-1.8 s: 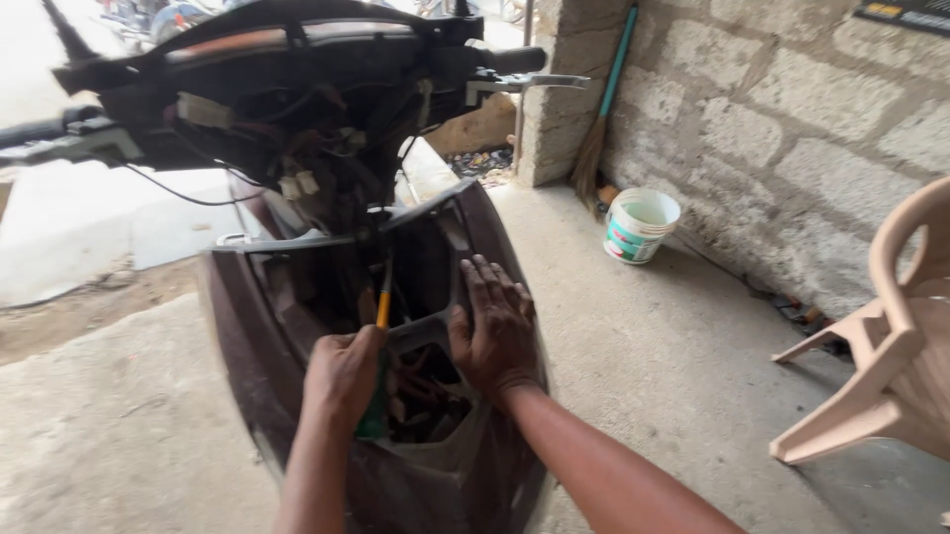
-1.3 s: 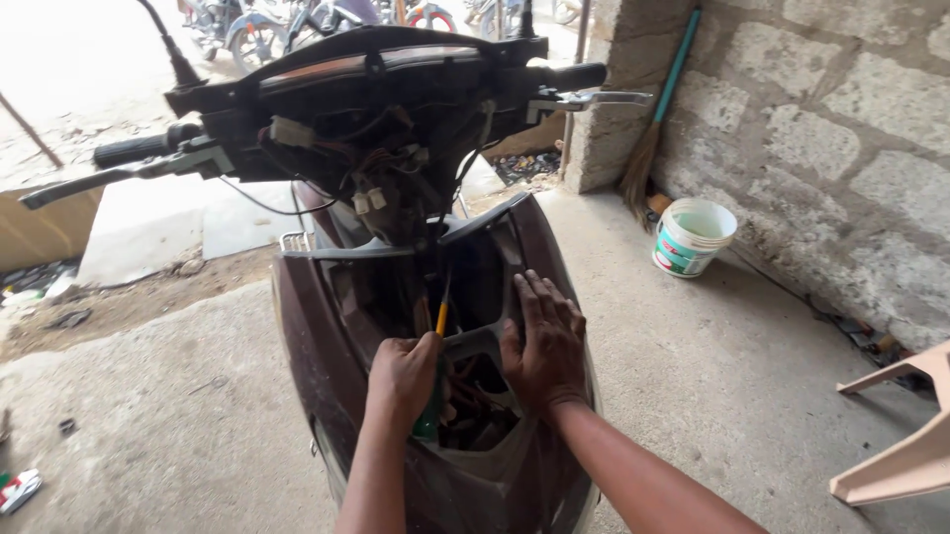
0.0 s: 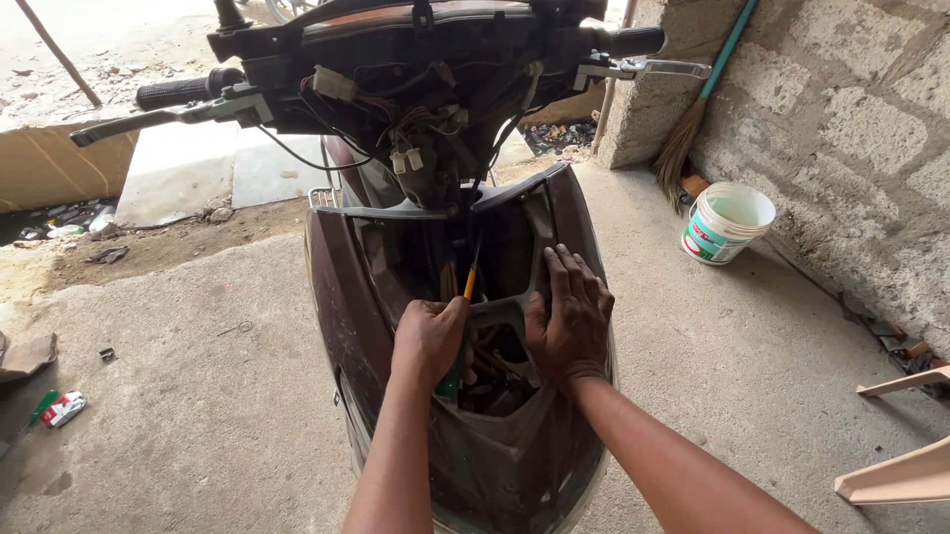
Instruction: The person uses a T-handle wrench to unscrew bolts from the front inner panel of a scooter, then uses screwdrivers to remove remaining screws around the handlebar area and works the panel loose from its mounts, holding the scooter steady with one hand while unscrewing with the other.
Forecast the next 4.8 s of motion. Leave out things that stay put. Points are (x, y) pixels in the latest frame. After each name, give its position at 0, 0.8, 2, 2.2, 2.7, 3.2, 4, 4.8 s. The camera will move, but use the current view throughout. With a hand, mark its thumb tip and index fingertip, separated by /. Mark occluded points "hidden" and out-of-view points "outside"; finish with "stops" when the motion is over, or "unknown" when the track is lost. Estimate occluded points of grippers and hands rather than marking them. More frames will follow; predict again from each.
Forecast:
screwdriver with green handle and yellow shaft: (466, 298) (467, 303) (461, 312) (460, 304) (438, 305) (440, 307) (434, 315) (414, 345)
left hand: (460, 302)/(468, 331) (461, 304)/(467, 332) (448, 307)/(462, 334) (446, 282)/(448, 343) (449, 307)/(456, 338) (451, 307)/(455, 342) (446, 320)/(455, 343) (425, 354)/(432, 371)
right hand: (537, 296)/(553, 249) (537, 301)/(554, 253) (533, 297)/(553, 249) (532, 294)/(550, 248) (531, 301)/(549, 254) (531, 301)/(549, 253) (532, 303)/(553, 252) (520, 320)/(551, 266)

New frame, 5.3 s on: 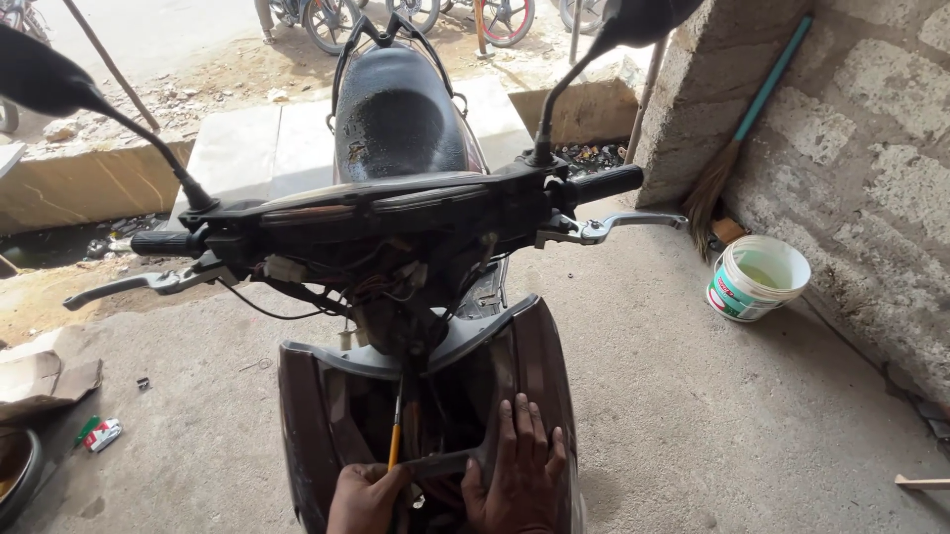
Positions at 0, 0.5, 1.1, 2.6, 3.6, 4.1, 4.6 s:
screwdriver with green handle and yellow shaft: (393, 457) (397, 448) (394, 455) (408, 454) (402, 439) stops
left hand: (404, 465)/(410, 481) (408, 458)/(408, 480) (396, 465)/(401, 480) (423, 463)/(419, 485) (417, 455)/(414, 473) (421, 454)/(400, 458) (418, 454)/(404, 464)
right hand: (474, 461)/(509, 406) (464, 453)/(497, 399) (449, 447)/(479, 393) (469, 301)/(501, 307) (468, 327)/(496, 287) (481, 331)/(483, 312) (463, 356)/(452, 307)

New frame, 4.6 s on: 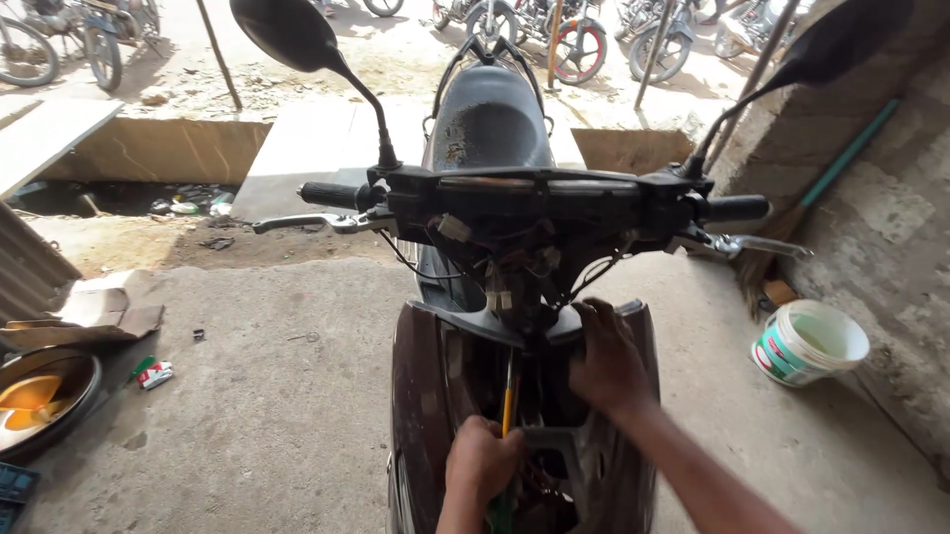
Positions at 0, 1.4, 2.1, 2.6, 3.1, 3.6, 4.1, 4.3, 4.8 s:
screwdriver with green handle and yellow shaft: (506, 421) (326, 426) (374, 365) (399, 334) (424, 303) (404, 276) (385, 316) (370, 348) (421, 361)
left hand: (520, 434)/(501, 443) (344, 377)/(347, 403) (362, 314)/(354, 320) (428, 317)/(413, 319) (434, 290)/(417, 284) (417, 264)/(412, 272) (386, 298)/(387, 308) (367, 322)/(379, 338) (410, 357)/(425, 370)
right hand: (581, 352)/(578, 306) (313, 445)/(299, 469) (370, 323)/(372, 323) (438, 315)/(430, 313) (434, 308)/(429, 305) (406, 280)/(409, 281) (381, 329)/(394, 332) (363, 371)/(385, 372) (316, 415)/(338, 427)

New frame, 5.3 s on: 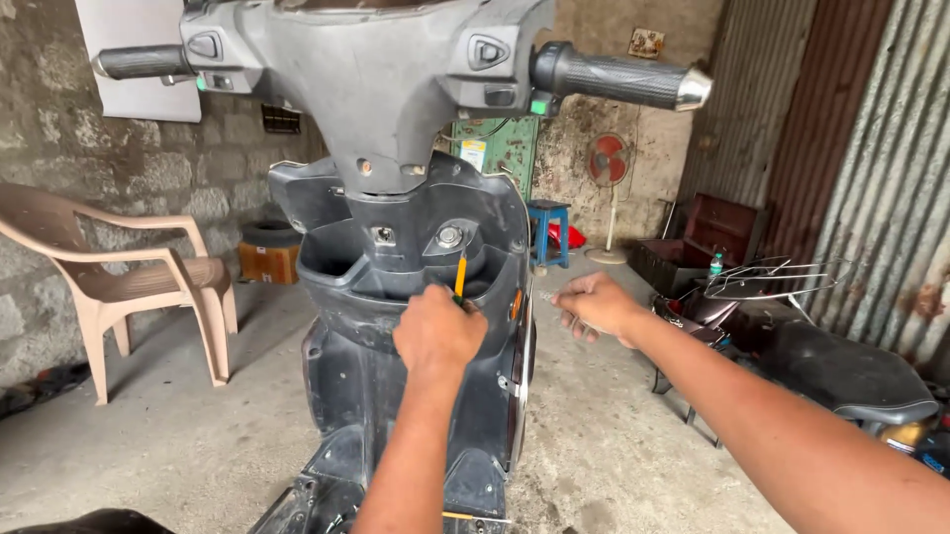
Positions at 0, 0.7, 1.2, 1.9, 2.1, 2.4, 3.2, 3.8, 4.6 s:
screwdriver with green handle and yellow shaft: (459, 285) (461, 303) (497, 294) (501, 298) (497, 296) (504, 299) (504, 284) stops
left hand: (471, 307)/(449, 310) (464, 338)/(448, 327) (484, 321)/(477, 298) (486, 322)/(484, 302) (484, 322)/(484, 302) (492, 323)/(490, 306) (494, 308)/(485, 288) (496, 310)/(488, 289) (494, 313)/(490, 296)
right hand: (557, 300)/(553, 305) (527, 213)/(526, 200) (534, 205)/(529, 204) (522, 171)/(518, 169) (520, 170)/(519, 182) (527, 178)/(527, 183) (515, 160)/(524, 162) (518, 160)/(535, 177) (514, 160)/(540, 190)

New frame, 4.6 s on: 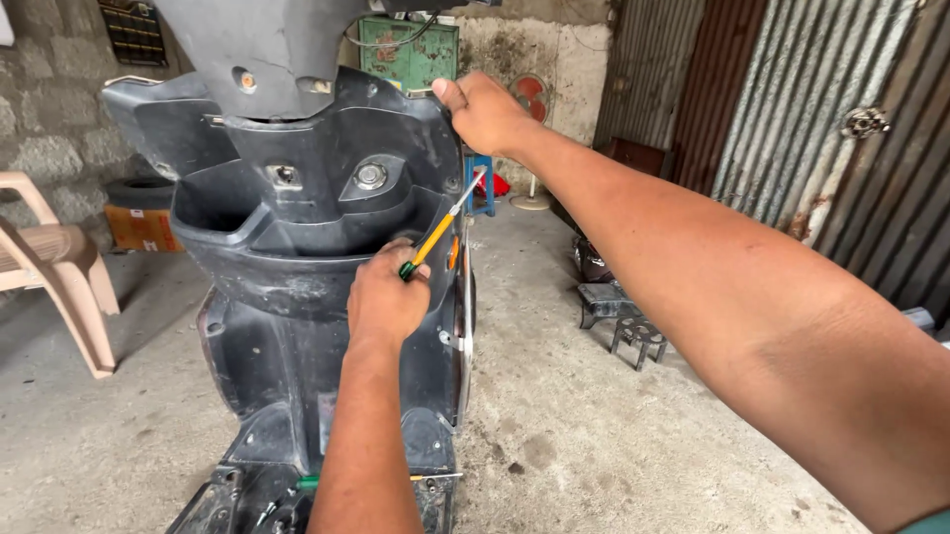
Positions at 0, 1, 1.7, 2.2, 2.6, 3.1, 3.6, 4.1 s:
screwdriver with green handle and yellow shaft: (433, 239) (456, 266) (504, 273) (508, 280) (511, 287) (407, 233) (416, 268) (454, 233)
left hand: (423, 270)/(417, 250) (427, 293)/(432, 277) (439, 280)/(420, 279) (440, 285)/(423, 282) (435, 294)/(420, 293) (411, 290)/(417, 281) (376, 285)/(367, 244) (389, 292)/(370, 242)
right hand: (433, 86)/(466, 123) (455, 225)/(467, 237) (508, 280)/(503, 277) (512, 438)/(527, 440) (476, 282)/(497, 306) (376, 240)/(398, 253) (395, 297)/(397, 247) (479, 231)/(436, 200)

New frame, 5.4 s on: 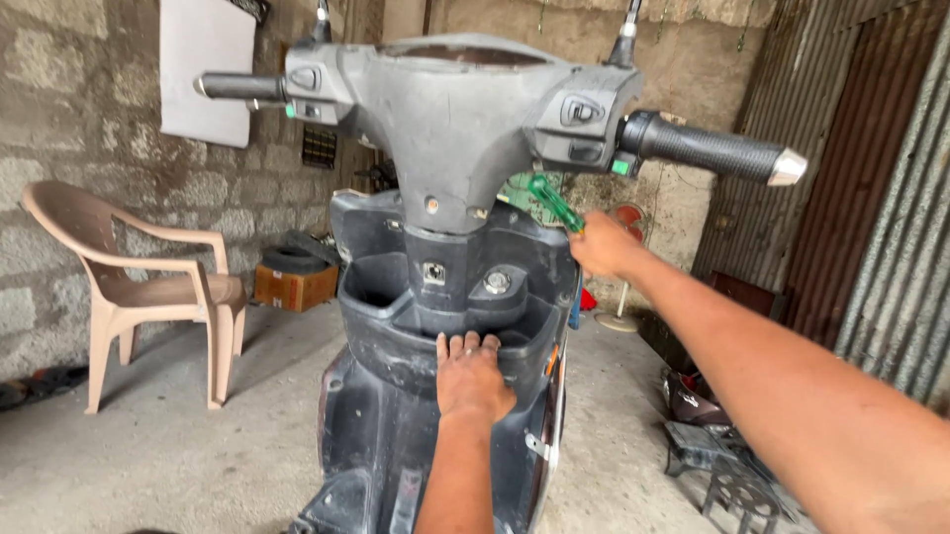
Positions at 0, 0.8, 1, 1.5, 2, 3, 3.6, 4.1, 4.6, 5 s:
screwdriver with green handle and yellow shaft: (579, 230) (574, 218) (577, 214) (613, 221) (595, 211) (576, 219) stops
left hand: (501, 391)/(493, 339) (492, 380)/(487, 338) (493, 381)/(491, 339) (489, 358)/(492, 320) (547, 347)/(491, 334) (542, 355)/(487, 347) (540, 355)/(490, 355) stops
right hand: (577, 240)/(582, 251) (550, 227)/(570, 251) (566, 229)/(575, 246) (560, 219)/(569, 241) (563, 213)/(582, 240) (557, 220)/(566, 232) (556, 217)/(568, 239) (553, 216)/(571, 237) (555, 218)/(576, 244) (554, 219)/(578, 245)

